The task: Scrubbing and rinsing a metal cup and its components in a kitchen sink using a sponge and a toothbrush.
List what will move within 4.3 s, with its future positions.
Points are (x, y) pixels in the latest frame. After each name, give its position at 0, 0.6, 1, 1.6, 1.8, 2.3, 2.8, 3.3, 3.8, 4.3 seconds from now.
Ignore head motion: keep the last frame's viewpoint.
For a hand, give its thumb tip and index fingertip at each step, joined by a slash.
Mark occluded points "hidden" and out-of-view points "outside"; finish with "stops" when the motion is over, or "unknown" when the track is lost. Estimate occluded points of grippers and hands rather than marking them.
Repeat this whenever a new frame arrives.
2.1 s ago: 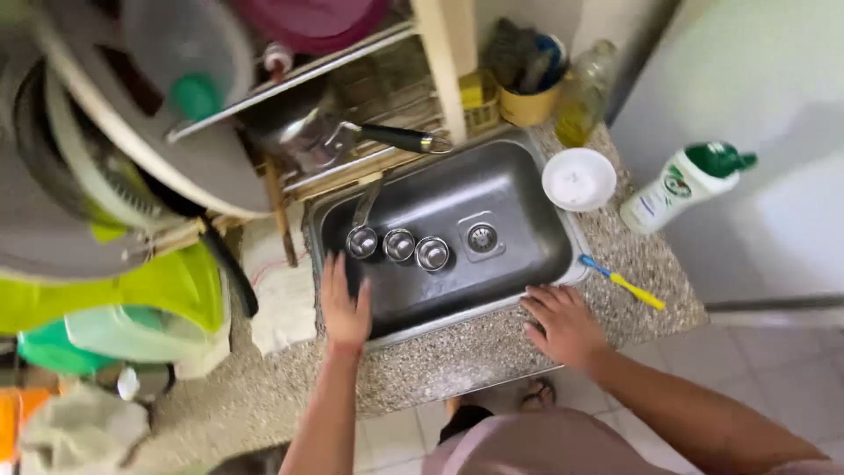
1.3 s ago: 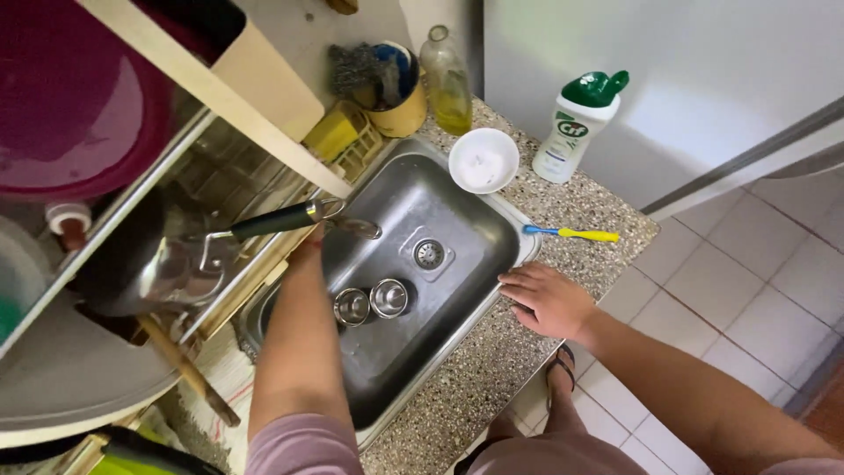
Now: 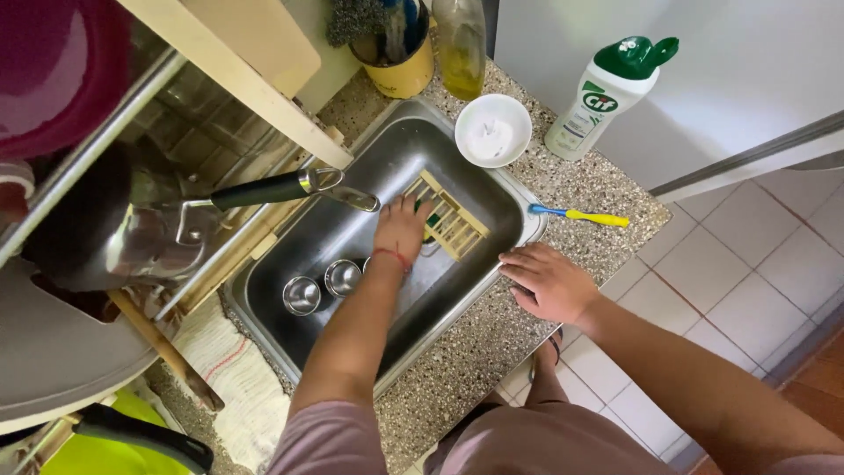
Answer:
cream plastic basket with yellow-green sponge: (448, 216) (427, 209) (420, 210) (377, 180) (370, 145) (345, 98) stops
chrome faucet spout: (350, 197) (350, 197) (350, 197) (350, 197) (350, 197) (350, 197) (350, 197) (350, 197) (314, 219) (327, 219)
left hand: (419, 220)/(429, 205) (396, 214)/(400, 204) (387, 213)/(388, 212) (396, 196)/(395, 197) (377, 150)/(382, 168) (355, 121)/(361, 111) (290, 213)/(288, 205) (282, 225)/(279, 206) (327, 250)/(325, 220) (312, 218)/(310, 216)

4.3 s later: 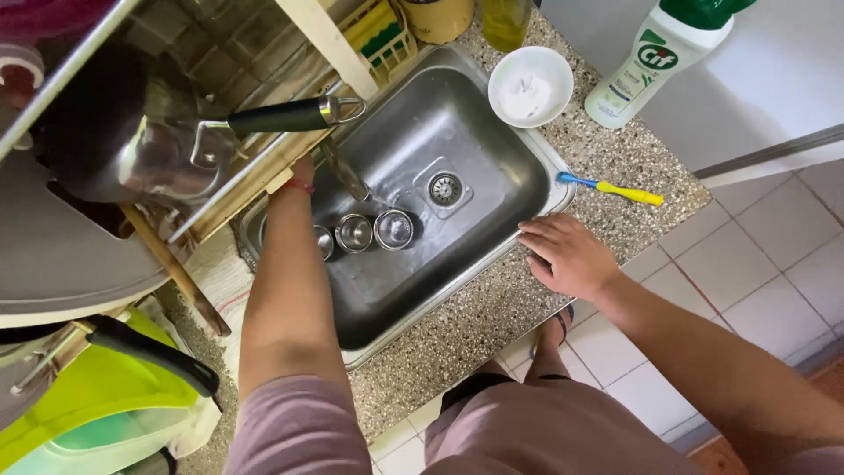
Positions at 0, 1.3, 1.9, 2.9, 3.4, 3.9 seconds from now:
black metal cup with steel rim: (394, 230) (421, 215) (407, 204) (396, 208) (422, 197) (390, 187)
left hand: (330, 168)/(328, 166) (394, 198)/(394, 214) (391, 192)/(393, 213) (416, 189)/(403, 211) (399, 182)/(425, 189) (386, 181)/(384, 170)
right hand: (527, 260)/(519, 240) (527, 260)/(520, 239) (525, 262)/(518, 245) (420, 157)/(429, 141) (444, 216)/(445, 169) (430, 155)/(422, 139)

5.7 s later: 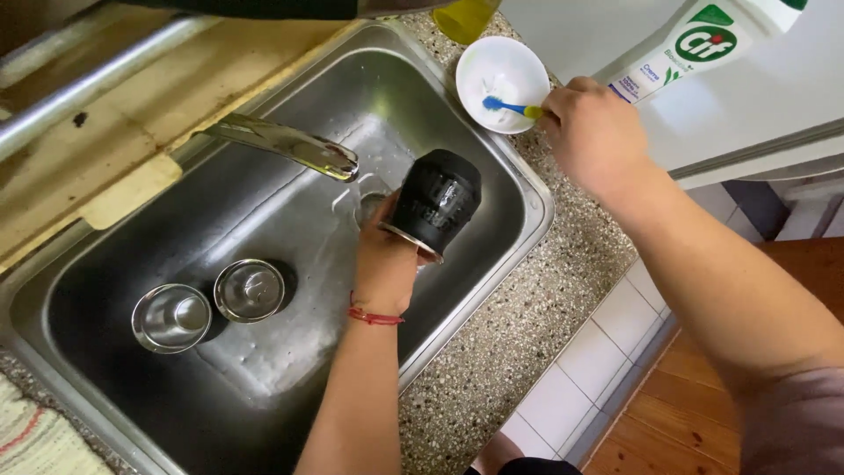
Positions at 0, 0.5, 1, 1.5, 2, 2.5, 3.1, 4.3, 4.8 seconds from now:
black metal cup with steel rim: (434, 202) (443, 204) (422, 199) (429, 196) (416, 195) (396, 234) (283, 187) (293, 193) (292, 191)
blue and yellow toothbrush: (527, 111) (522, 104) (507, 219) (483, 205) (455, 233) (344, 107) (326, 187) (322, 212) (332, 177)
chrome faucet spout: (287, 145) (287, 145) (287, 145) (287, 145) (287, 145) (236, 107) hidden hidden (298, 72)
left hand: (424, 225)/(418, 188) (434, 215)/(430, 192) (422, 220)/(425, 209) (425, 225)/(433, 216) (415, 220)/(423, 217) (382, 248)/(389, 212) (268, 203)/(254, 192) (281, 213)/(278, 206) (276, 209)/(278, 205)
right hand: (545, 118)/(549, 120) (543, 97)/(545, 114) (516, 237)/(513, 211) (486, 227)/(478, 201) (462, 246)/(446, 226) (365, 128)/(333, 102) (337, 193)/(340, 198) (340, 214)/(353, 232) (346, 182)/(348, 195)

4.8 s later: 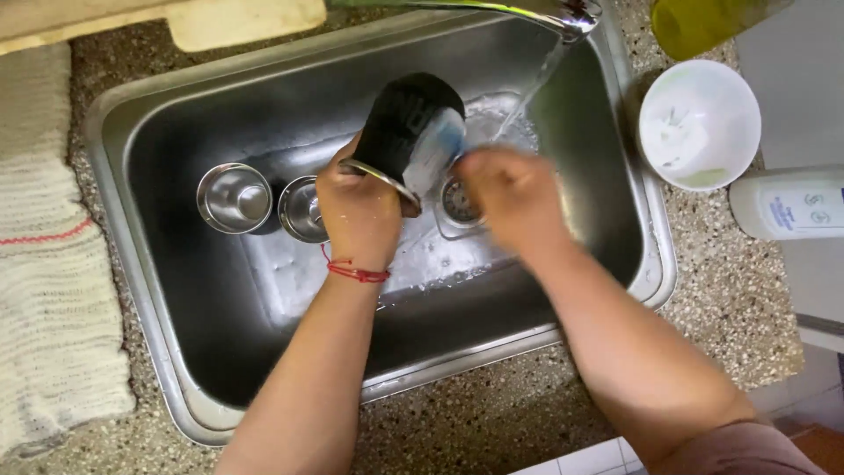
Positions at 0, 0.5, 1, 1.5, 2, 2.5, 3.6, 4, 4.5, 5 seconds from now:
blue and yellow toothbrush: (454, 145) (464, 133) (465, 128) (456, 134) (432, 170) (440, 156) (425, 195) (458, 133) (474, 133) (433, 174)
left hand: (383, 150)/(387, 147) (390, 149)/(394, 150) (388, 151)/(397, 159) (397, 134)/(411, 130) (400, 142)/(405, 157) (405, 155)/(400, 165) (417, 170)/(392, 172) (412, 132)/(407, 120) (401, 146)/(386, 126) (397, 146)/(386, 98)
right hand: (467, 159)/(460, 172) (477, 146)/(468, 181) (478, 137)/(471, 189) (471, 152)/(465, 182) (442, 192)/(440, 211) (455, 171)/(452, 203) (438, 193)/(453, 243) (473, 162)/(480, 209) (492, 150)/(464, 202) (449, 193)/(473, 238)

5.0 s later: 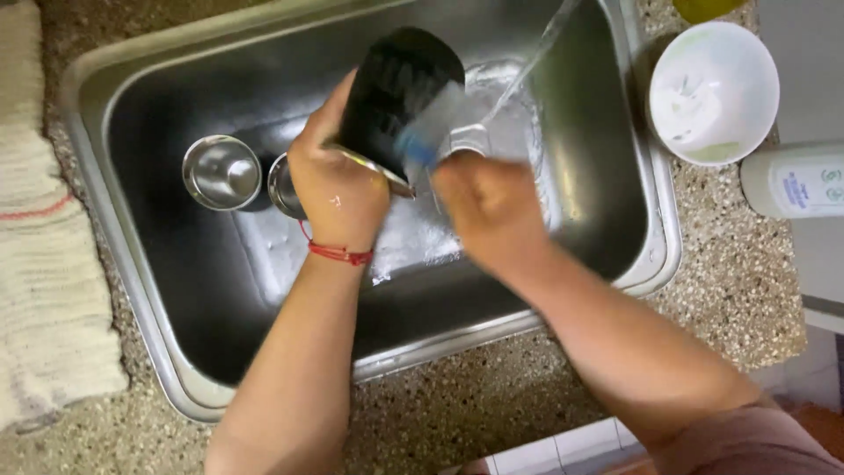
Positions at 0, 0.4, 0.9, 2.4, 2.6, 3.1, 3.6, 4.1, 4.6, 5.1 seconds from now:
black metal cup with steel rim: (398, 107) (399, 123) (399, 123) (427, 133) (432, 132) (431, 131) (421, 130) (407, 117) (409, 124) (415, 135)
blue and yellow toothbrush: (421, 152) (450, 113) (423, 150) (744, 105) (747, 124) (745, 111) (499, 120) (458, 130) (446, 153) (476, 124)
left hand: (382, 123)/(367, 70) (364, 147)/(357, 78) (359, 132)/(352, 76) (379, 143)/(389, 79) (370, 149)/(391, 76) (370, 140)/(392, 72) (359, 152)/(386, 79) (370, 125)/(361, 59) (364, 135)/(360, 74) (366, 129)/(376, 83)
right hand: (439, 172)/(464, 219) (469, 139)/(484, 189) (451, 175)/(461, 215) (741, 124)/(731, 92) (761, 147)/(778, 130) (781, 143)/(778, 141) (516, 139)/(503, 135) (468, 161)/(465, 141) (469, 161)/(471, 180) (483, 143)/(484, 163)

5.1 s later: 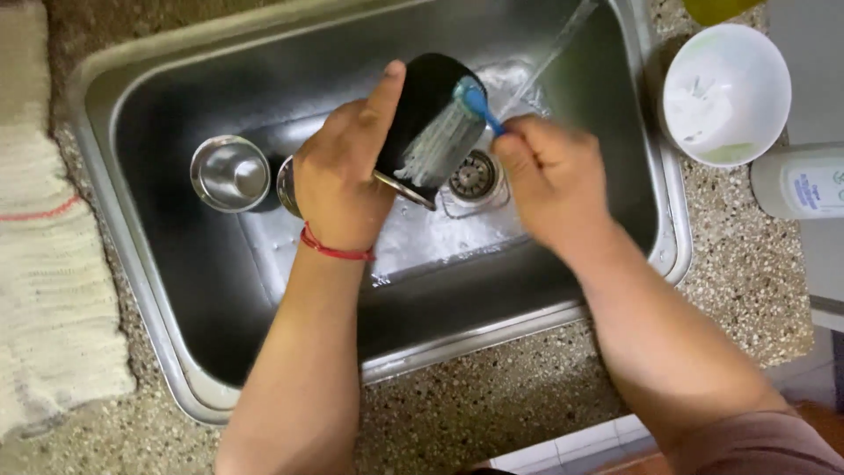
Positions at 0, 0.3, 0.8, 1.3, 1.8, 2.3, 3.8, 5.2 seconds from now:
black metal cup with steel rim: (429, 128) (429, 123) (431, 125) (431, 129) (423, 121) (426, 125) (424, 120) (424, 104)
blue and yellow toothbrush: (489, 119) (444, 169) (459, 150) (449, 178) (465, 151) (489, 123) (455, 158) (456, 150)
left hand: (378, 121)/(391, 74) (382, 119)/(391, 65) (379, 125)/(391, 72) (390, 125)/(391, 74) (380, 116)/(382, 66) (390, 117)/(383, 72) (357, 139)/(383, 67) (404, 135)/(407, 134)
right hand: (496, 138)/(496, 158) (463, 182)/(477, 208) (475, 163)/(495, 199) (463, 191)/(471, 209) (493, 161)/(497, 199) (502, 139)/(503, 167) (468, 171)/(478, 195) (471, 162)/(476, 183)

